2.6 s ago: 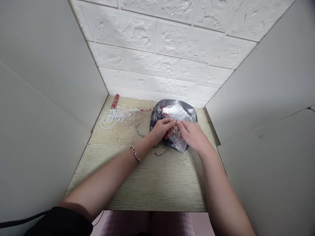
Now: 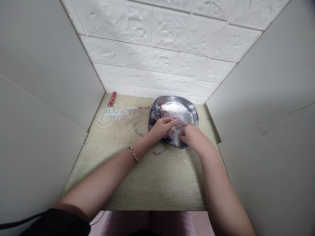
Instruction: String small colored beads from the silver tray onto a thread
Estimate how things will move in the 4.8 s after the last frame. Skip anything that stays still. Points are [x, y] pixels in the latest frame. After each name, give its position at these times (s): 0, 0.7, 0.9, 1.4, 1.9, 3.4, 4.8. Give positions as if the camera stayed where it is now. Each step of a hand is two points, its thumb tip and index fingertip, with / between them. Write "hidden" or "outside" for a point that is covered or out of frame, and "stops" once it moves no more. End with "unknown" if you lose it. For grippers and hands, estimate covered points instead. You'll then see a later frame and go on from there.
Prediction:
right hand: [185, 136]/[183, 141] [178, 119]/[177, 119] [178, 119]/[177, 119] [178, 118]/[178, 118] [178, 118]/[178, 119] [178, 116]/[182, 111] [178, 116]/[181, 113]

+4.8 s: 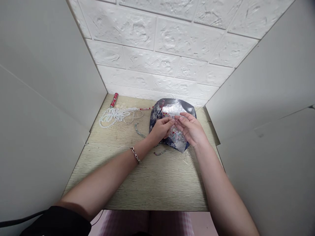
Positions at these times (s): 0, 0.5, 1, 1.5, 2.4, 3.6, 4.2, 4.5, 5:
right hand: [179, 117]/[181, 115] [179, 117]/[182, 115] [178, 118]/[181, 115] [177, 118]/[180, 115] [177, 118]/[180, 116] [176, 118]/[177, 114] [181, 121]/[177, 115] [178, 123]/[174, 123] [180, 120]/[179, 126]

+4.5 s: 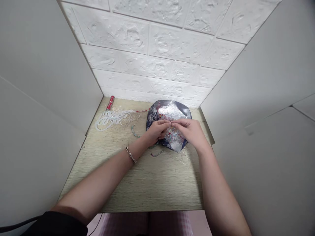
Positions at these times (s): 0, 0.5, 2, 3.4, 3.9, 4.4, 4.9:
right hand: [173, 124]/[169, 124] [175, 121]/[174, 127] [184, 139]/[179, 142] [184, 139]/[177, 140] [184, 137]/[176, 139] stops

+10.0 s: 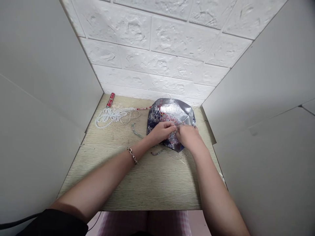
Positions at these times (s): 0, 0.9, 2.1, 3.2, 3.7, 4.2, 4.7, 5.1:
thin thread with colored beads: [176, 127] [174, 119] [172, 119] stops
left hand: [178, 127]/[174, 132] [175, 119]/[173, 123] stops
right hand: [179, 131]/[179, 132] [177, 115]/[177, 117] [174, 118]/[174, 117] stops

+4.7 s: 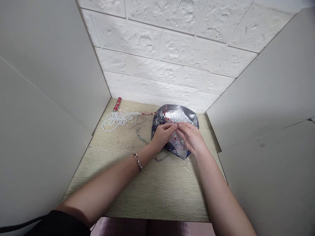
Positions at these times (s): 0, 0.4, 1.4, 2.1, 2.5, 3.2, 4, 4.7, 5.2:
thin thread with colored beads: [177, 125] [177, 125] [176, 125] [177, 125] [176, 124] [178, 128] [176, 127] [177, 128] [181, 131]
left hand: [178, 125]/[179, 128] [178, 125]/[179, 128] [178, 125]/[179, 127] [179, 125]/[177, 129] [177, 124]/[177, 127] [179, 127]/[178, 133] [178, 125]/[176, 132] [179, 126]/[177, 132] [184, 131]/[179, 137]
right hand: [179, 124]/[179, 124] [179, 124]/[179, 123] [177, 125]/[176, 124] [179, 123]/[178, 124] [179, 124]/[178, 125] [182, 131]/[179, 132] [191, 137]/[184, 137] [190, 132]/[183, 128] [191, 138]/[184, 137]

